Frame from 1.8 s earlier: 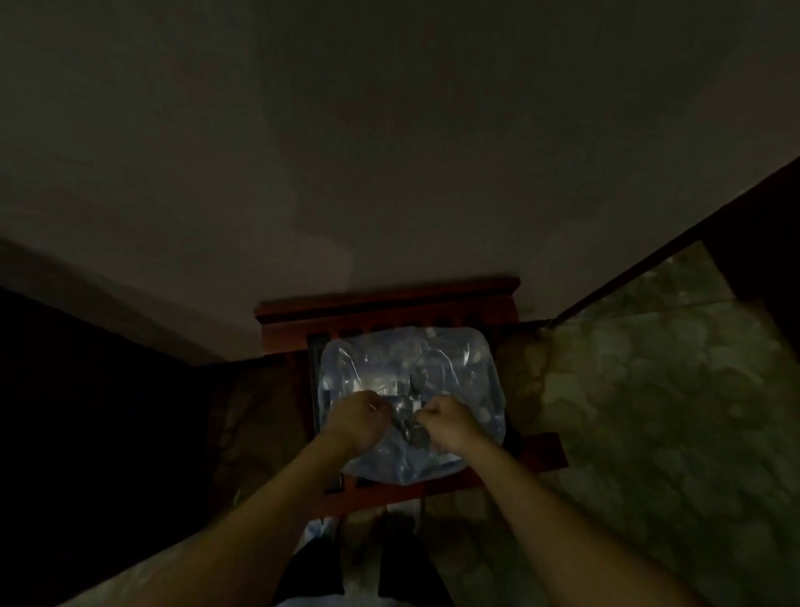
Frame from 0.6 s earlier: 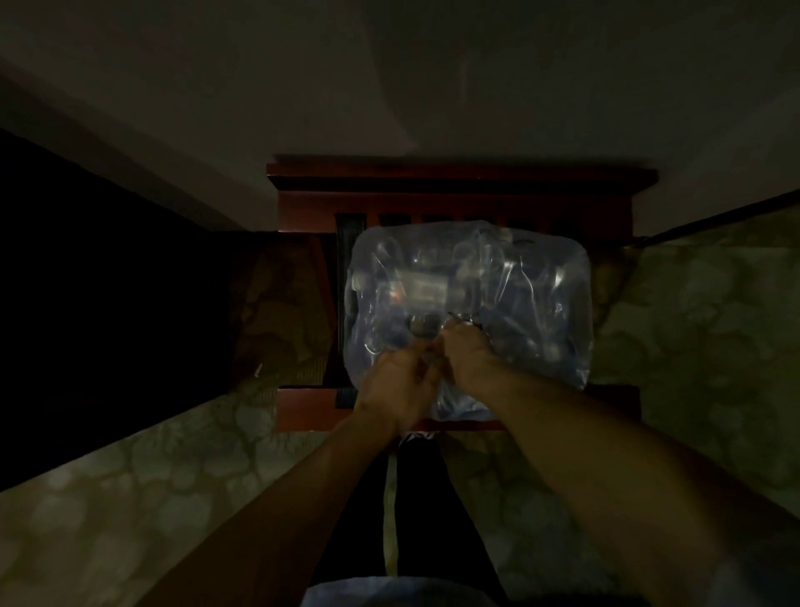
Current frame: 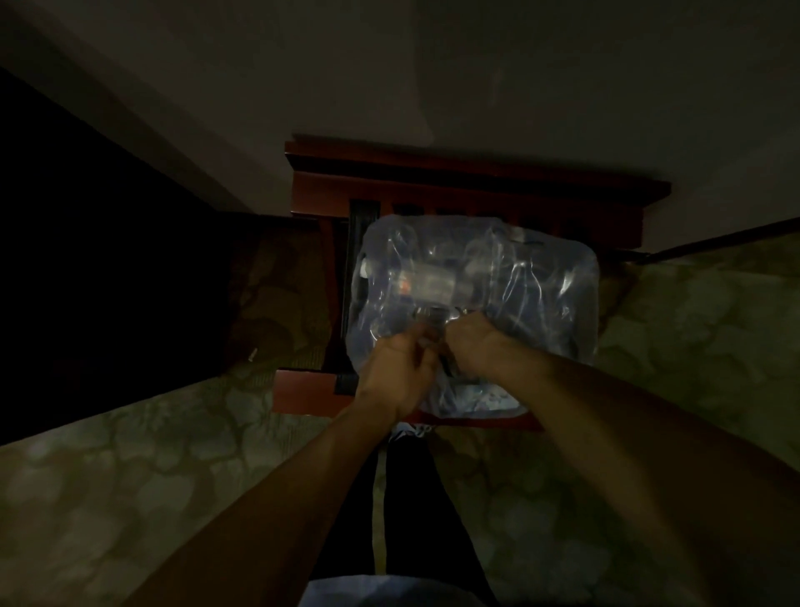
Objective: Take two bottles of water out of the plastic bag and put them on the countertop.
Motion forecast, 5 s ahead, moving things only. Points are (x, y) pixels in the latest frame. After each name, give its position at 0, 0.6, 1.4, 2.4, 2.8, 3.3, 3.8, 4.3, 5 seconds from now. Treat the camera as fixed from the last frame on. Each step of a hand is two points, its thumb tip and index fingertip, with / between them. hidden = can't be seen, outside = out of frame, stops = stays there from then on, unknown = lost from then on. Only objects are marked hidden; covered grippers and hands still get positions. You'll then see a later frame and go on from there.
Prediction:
clear water bottle with white cap: hidden hidden (487, 381) (389, 381) (386, 374) (408, 333) (318, 56) hidden hidden
clear water bottle with white cap: hidden hidden hidden hidden (463, 352) (502, 304) (516, 1) hidden hidden
left hand: (429, 344)/(438, 332) (425, 348)/(432, 337) (508, 315)/(526, 343) (418, 373)/(413, 376) (413, 371)/(409, 369) (447, 332)/(440, 348) outside/(403, 66) unknown
right hand: (451, 344)/(456, 333) (439, 352)/(436, 338) (458, 402)/(487, 342) (461, 405)/(451, 380) (465, 385)/(446, 330) (480, 278)/(527, 250) outside/(463, 56) unknown

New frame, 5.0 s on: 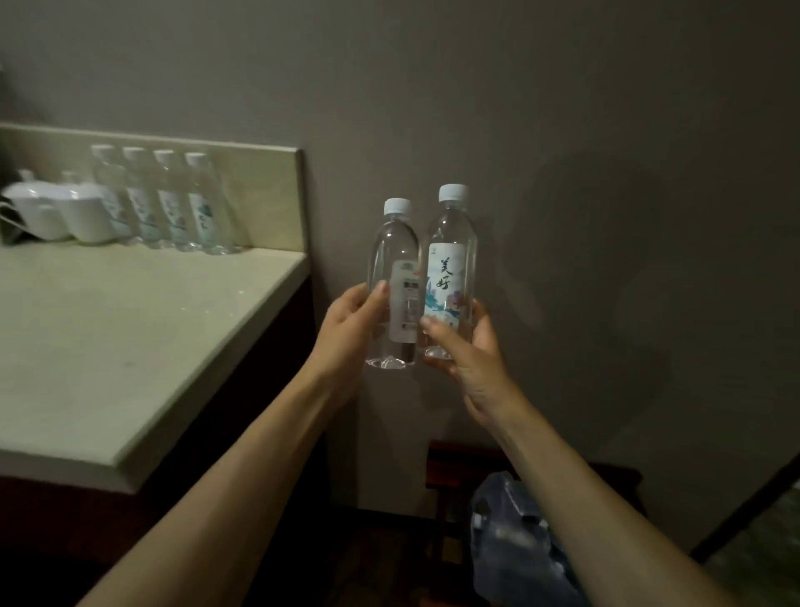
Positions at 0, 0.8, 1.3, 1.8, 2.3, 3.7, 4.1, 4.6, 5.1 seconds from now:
clear water bottle with white cap: (394, 285) (174, 219) (197, 219) (200, 220) (201, 226) (225, 211) (227, 207) (232, 202) (233, 201)
clear water bottle with white cap: (448, 273) (224, 203) (234, 215) (240, 229) (232, 227) (259, 216) (262, 212) (267, 208) (271, 207)
left hand: (385, 285)/(404, 295) (195, 228)/(192, 217) (219, 224)/(194, 202) (218, 225)/(195, 212) (202, 263)/(210, 240) (231, 244)/(215, 233) (232, 241)/(217, 231) (238, 237)/(223, 230) (239, 237)/(225, 230)
right hand: (423, 321)/(446, 296) (207, 248)/(226, 228) (215, 253)/(238, 234) (222, 258)/(251, 241) (204, 262)/(248, 249) (244, 245)/(272, 236) (246, 240)/(275, 233) (252, 237)/(281, 229) (255, 236)/(285, 227)

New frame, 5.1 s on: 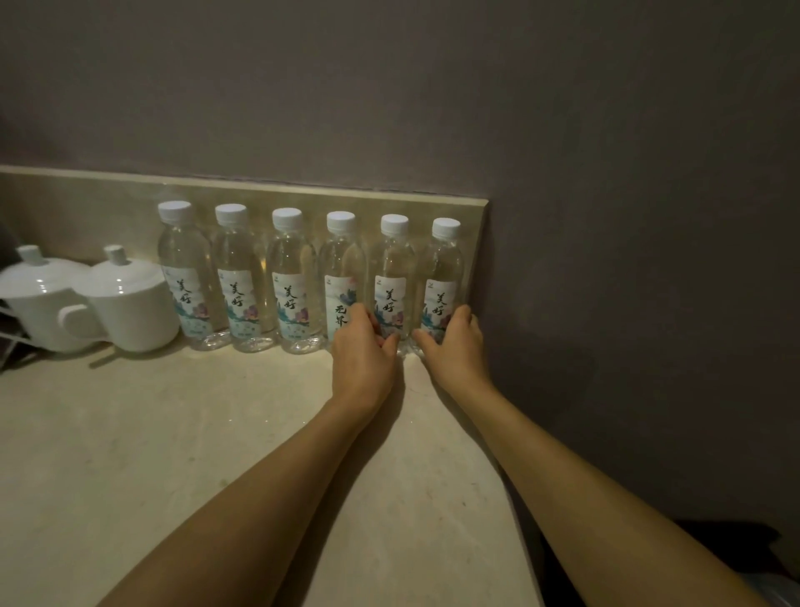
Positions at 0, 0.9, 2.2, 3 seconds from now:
left hand: (394, 332)/(379, 327) (394, 332)/(398, 347) outside (788, 598)/outside
right hand: (416, 329)/(450, 309) (434, 340)/(457, 324) outside outside

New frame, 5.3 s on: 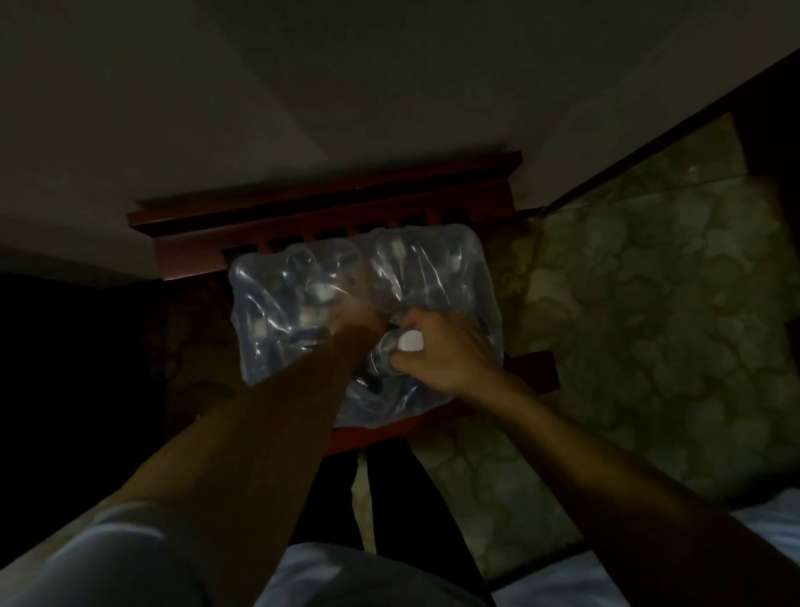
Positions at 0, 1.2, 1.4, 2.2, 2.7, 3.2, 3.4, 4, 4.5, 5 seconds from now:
clear water bottle with white cap: (390, 354) (393, 320) (396, 276) hidden hidden hidden hidden hidden hidden hidden
left hand: (389, 314)/(360, 288) (319, 268)/(250, 247) (303, 229)/(198, 174) unknown
right hand: (385, 351)/(395, 330) (356, 263)/(393, 251) (328, 192)/(381, 184) unknown

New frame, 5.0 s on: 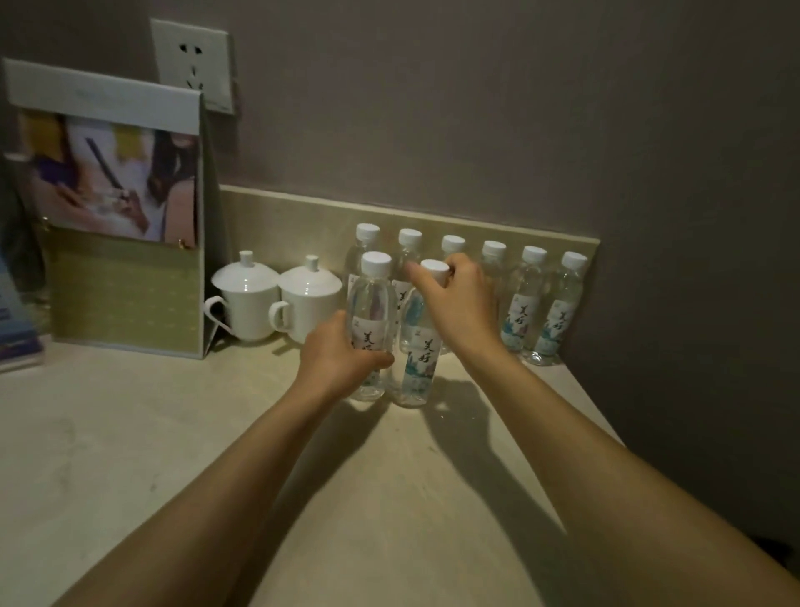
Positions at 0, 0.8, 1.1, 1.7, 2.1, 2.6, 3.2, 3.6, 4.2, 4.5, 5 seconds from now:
clear water bottle with white cap: (370, 327) (370, 323) (374, 313) (379, 304) stops
clear water bottle with white cap: (421, 334) (420, 332) (421, 320) (424, 310) stops
left hand: (394, 358)/(371, 322) (387, 368)/(355, 348) (389, 353)/(357, 338) (390, 344)/(362, 330) (392, 345)/(368, 329) (389, 343)/(367, 324) (390, 343)/(367, 326) (389, 343)/(367, 326) (389, 336)/(364, 322) (425, 307)/(426, 324) (715, 393)/(734, 406)
right hand: (407, 258)/(431, 280) (385, 366)/(426, 355) (387, 349)/(426, 344) (397, 340)/(434, 330) (398, 350)/(443, 322) (400, 348)/(442, 324) (398, 349)/(442, 323) (397, 347)/(440, 325) (403, 344)/(445, 329) (475, 312)/(486, 319) outside

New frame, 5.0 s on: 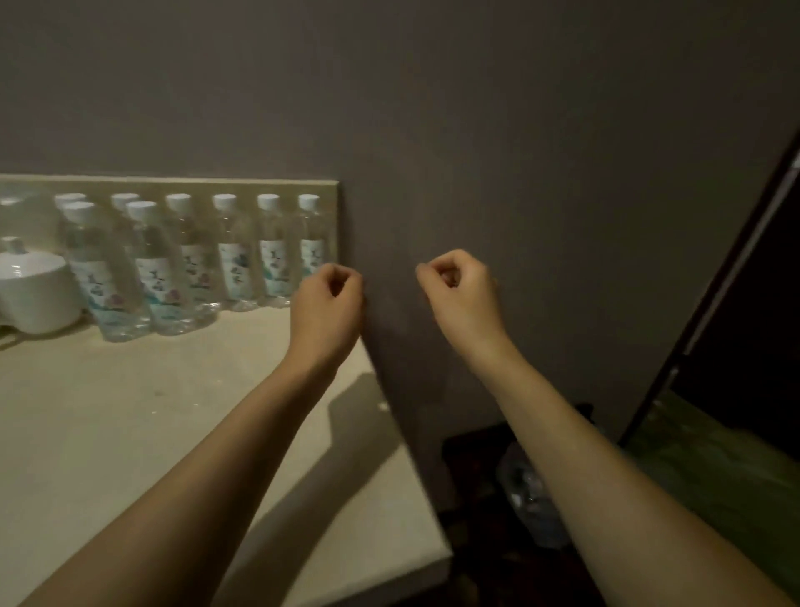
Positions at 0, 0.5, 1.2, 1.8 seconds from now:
left hand: (353, 277)/(368, 284) (594, 334)/(622, 338) (610, 367)/(619, 371) (587, 434)/(594, 443)
right hand: (421, 263)/(425, 277) (642, 333)/(646, 351) (637, 362)/(639, 367) (605, 435)/(607, 446)

